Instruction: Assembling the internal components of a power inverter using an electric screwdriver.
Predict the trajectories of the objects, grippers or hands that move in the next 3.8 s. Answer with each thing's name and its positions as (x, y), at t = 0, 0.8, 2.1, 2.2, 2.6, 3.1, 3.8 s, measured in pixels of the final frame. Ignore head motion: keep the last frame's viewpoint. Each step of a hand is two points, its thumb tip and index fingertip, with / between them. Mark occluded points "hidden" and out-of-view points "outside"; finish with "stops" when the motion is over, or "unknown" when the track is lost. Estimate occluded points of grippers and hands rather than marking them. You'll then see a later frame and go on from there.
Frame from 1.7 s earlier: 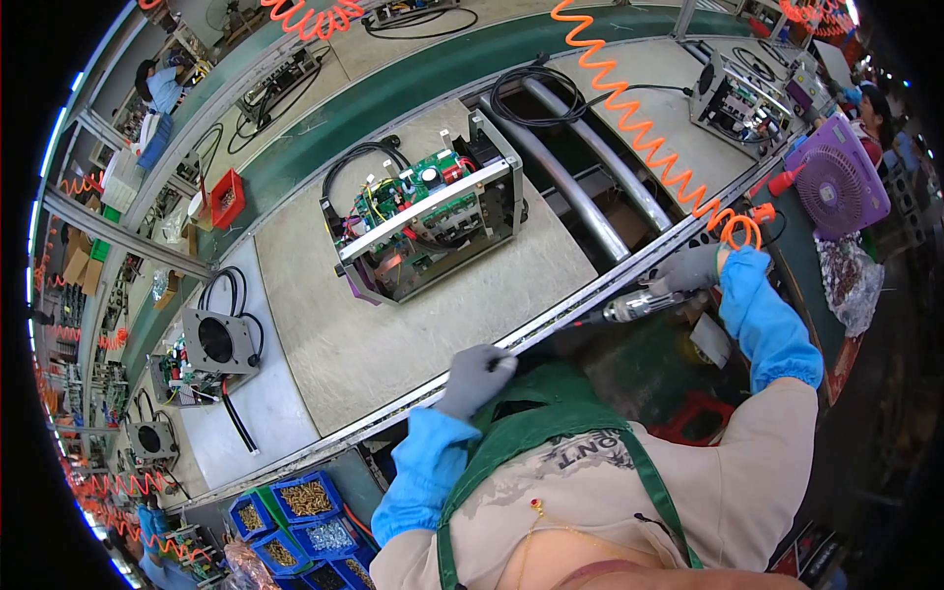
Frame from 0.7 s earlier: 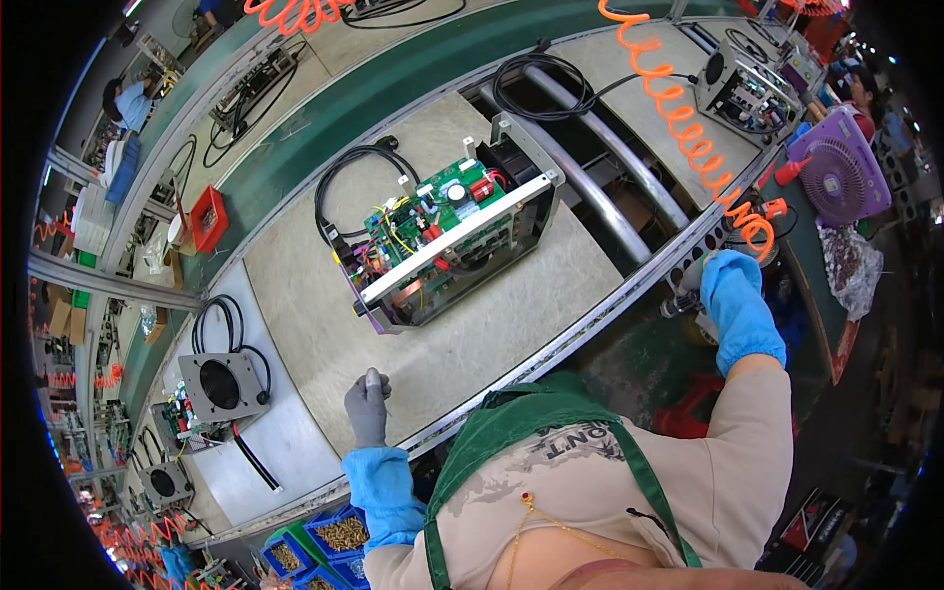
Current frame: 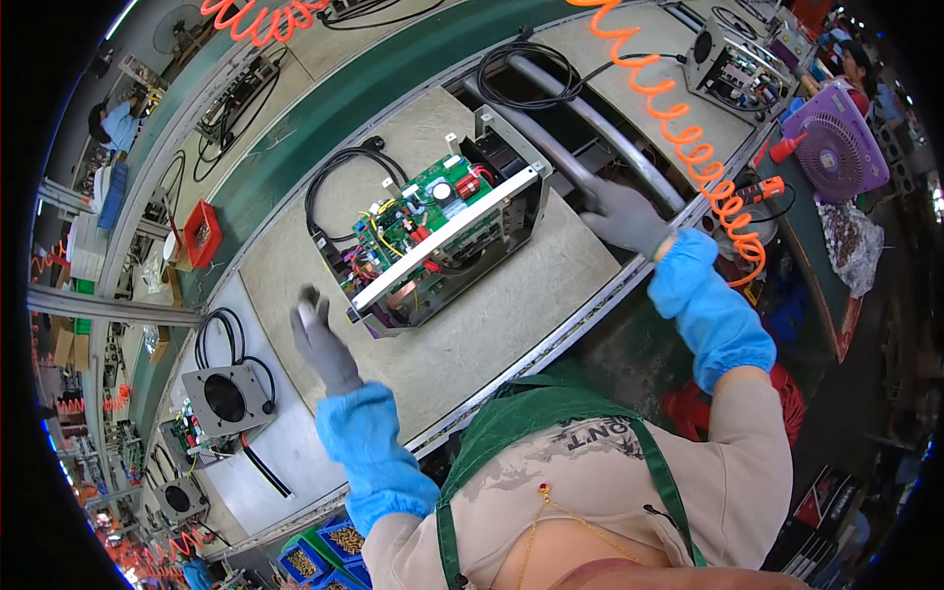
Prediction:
open inverter chassis with green circuit board: (438, 233) (430, 240) (443, 243) (443, 243) (448, 238) (429, 249) (434, 257)
coiled black power cord: (528, 75) (528, 75) (599, 36) (620, 36) (650, 64) stops
left hand: (301, 307)/(308, 290) (370, 328)/(356, 308) (355, 310)/(357, 302) (346, 292)/(347, 284) (364, 195)/(364, 172) (343, 269)/(332, 255) (409, 351)/(393, 359)
right hand: (588, 221)/(587, 192) (480, 139)/(473, 119) (621, 43)/(625, 34) (635, 41)/(641, 36) (548, 350)/(537, 338) (528, 289)/(540, 250) (529, 232)/(526, 164)

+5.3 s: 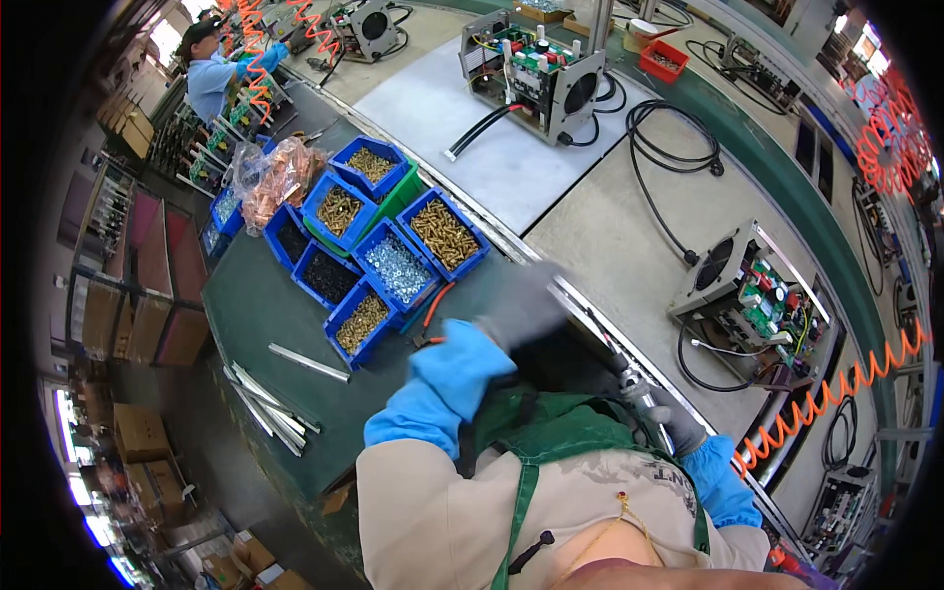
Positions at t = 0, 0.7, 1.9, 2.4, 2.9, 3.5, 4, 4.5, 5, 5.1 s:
silver electric screwdriver: (637, 392) (635, 383) (621, 370) (613, 358) (636, 367) (690, 399) (720, 459) (732, 460) (782, 485) (779, 487)
long silver metal bar: (310, 361) (310, 361) (310, 361) (291, 359) (304, 359) (353, 296) (615, 306) (608, 313) (750, 358) (771, 343)
small brass screw: hidden hidden (560, 281) (544, 260) (583, 257) (675, 278) (740, 347) (763, 361) hidden hidden
left hand: (570, 303)/(564, 281) (418, 207)/(408, 195) (555, 269)/(555, 248) (319, 362)/(303, 368) (327, 364)/(329, 370) (385, 318)/(395, 313) (636, 341)/(638, 337) (604, 317)/(605, 301) (748, 371)/(765, 371) (770, 358)/(783, 358)
right hand: (654, 417)/(628, 399) (652, 416)/(630, 374) (628, 423)/(625, 348) (623, 409)/(617, 333) (635, 413)/(641, 340) (683, 443)/(696, 372) (706, 495)/(729, 436) (715, 500)/(742, 437) (764, 523)/(780, 466) (761, 528)/(780, 467)

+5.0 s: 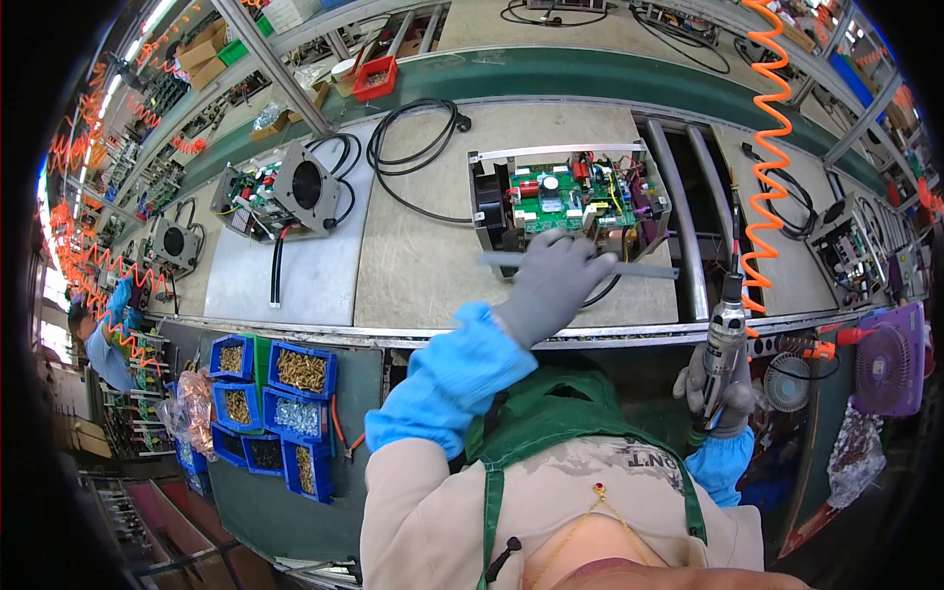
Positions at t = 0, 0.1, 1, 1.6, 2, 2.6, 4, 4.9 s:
silver electric screwdriver: (724, 339) (720, 346) (685, 350) (666, 352) (655, 342) (622, 340) (636, 335) (623, 332)
long silver metal bar: (577, 264) (590, 230) (571, 215) stops
small brass screw: hidden hidden hidden (638, 225) (614, 220) (594, 224) hidden hidden
left hand: (589, 275)/(606, 259) (604, 243)/(619, 229) (579, 219)/(592, 197) (581, 218)/(591, 201) (568, 215)/(589, 192) (571, 218)/(595, 198) (299, 409)/(295, 409) (423, 230)/(432, 216)
right hand: (734, 392)/(714, 318) (732, 401)/(714, 320) (684, 402)/(690, 324) (673, 402)/(668, 327) (664, 388)/(655, 316) (617, 381)/(629, 318) (660, 347)/(632, 340) (639, 362)/(626, 312)

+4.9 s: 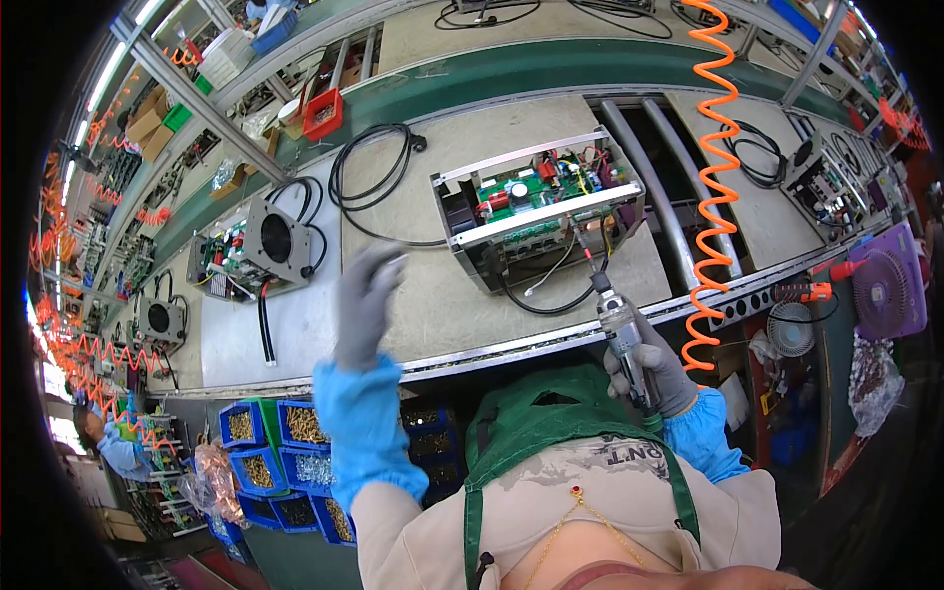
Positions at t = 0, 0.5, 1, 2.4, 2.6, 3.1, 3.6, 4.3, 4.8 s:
silver electric screwdriver: (619, 324) (614, 328) (611, 327) (600, 331) (600, 329) (602, 331) (601, 332) (609, 321) (609, 341)
left hand: (397, 268)/(403, 251) (552, 201)/(549, 194) (552, 202)/(548, 194) (552, 220)/(554, 201) (552, 220)/(555, 202) (554, 219)/(555, 202) (551, 241)/(555, 201) (477, 247)/(461, 230) (457, 324)/(432, 288)
right hand: (643, 353)/(618, 303) (635, 358)/(611, 306) (631, 357)/(606, 309) (602, 374)/(606, 304) (600, 373)/(607, 302) (604, 376)/(612, 302) (601, 372)/(609, 299) (618, 355)/(619, 292) (643, 340)/(600, 343)

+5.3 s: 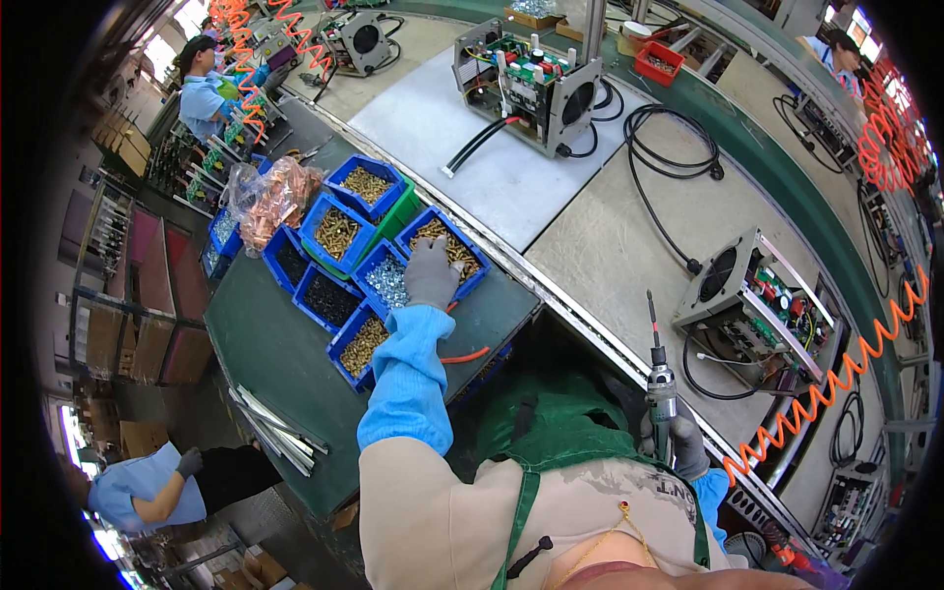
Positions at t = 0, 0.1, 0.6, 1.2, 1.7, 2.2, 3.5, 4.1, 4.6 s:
silver electric screwdriver: (661, 392) (653, 389) (651, 392) (646, 387) (640, 399) (630, 397) stops
small brass screw: hidden hidden hidden (612, 281) (597, 291) (575, 301) (585, 287) (586, 293) (594, 295)
left hand: (458, 265)/(444, 242) (448, 252)/(441, 240) (429, 235)/(424, 232) (606, 306)/(614, 289) (587, 291)/(593, 274) (574, 297)/(578, 276) (368, 334)/(363, 329) (365, 332)/(360, 327) (358, 330)/(350, 323)
right hand: (681, 423)/(654, 400) (673, 419)/(646, 394) (665, 424)/(644, 396) (639, 428)/(637, 380) (634, 445)/(633, 388) (638, 436)/(624, 387) (637, 422)/(623, 385) stops

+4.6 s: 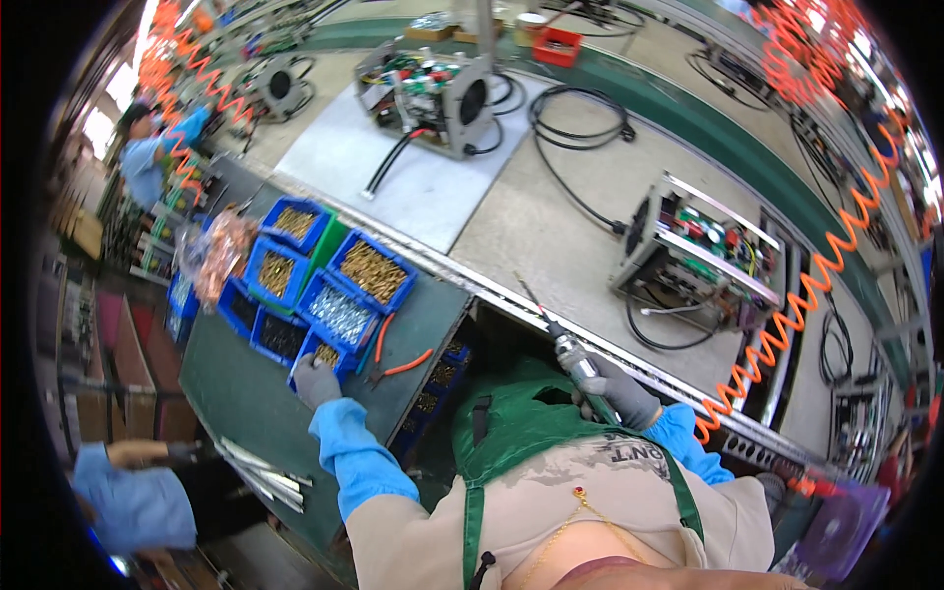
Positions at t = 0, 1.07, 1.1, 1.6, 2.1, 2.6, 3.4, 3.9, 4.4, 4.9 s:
silver electric screwdriver: (577, 361) (602, 374) (603, 374) (623, 383) (676, 412) (660, 378) (678, 386) (685, 391) (676, 396) (669, 386)
small brass screw: (519, 277) (556, 279) (560, 277) (587, 279) (667, 301) (673, 269) (678, 269) (698, 279) (696, 280) (690, 271)
left hand: (317, 360)/(310, 355) (333, 324)/(330, 315) (337, 322)/(334, 313) (343, 310)/(342, 308) (347, 298)/(341, 299) (539, 224)/(549, 211) (593, 290)/(595, 279) (601, 294)/(604, 285) (607, 302)/(610, 291) (684, 227)/(688, 225)
right hand: (584, 386)/(569, 364) (611, 398)/(597, 374) (613, 396)/(598, 372) (624, 417)/(612, 379) (676, 449)/(668, 404) (655, 411)/(652, 372) (688, 417)/(669, 389) (692, 424)/(674, 394) (684, 427)/(667, 396) (666, 418)/(653, 386)

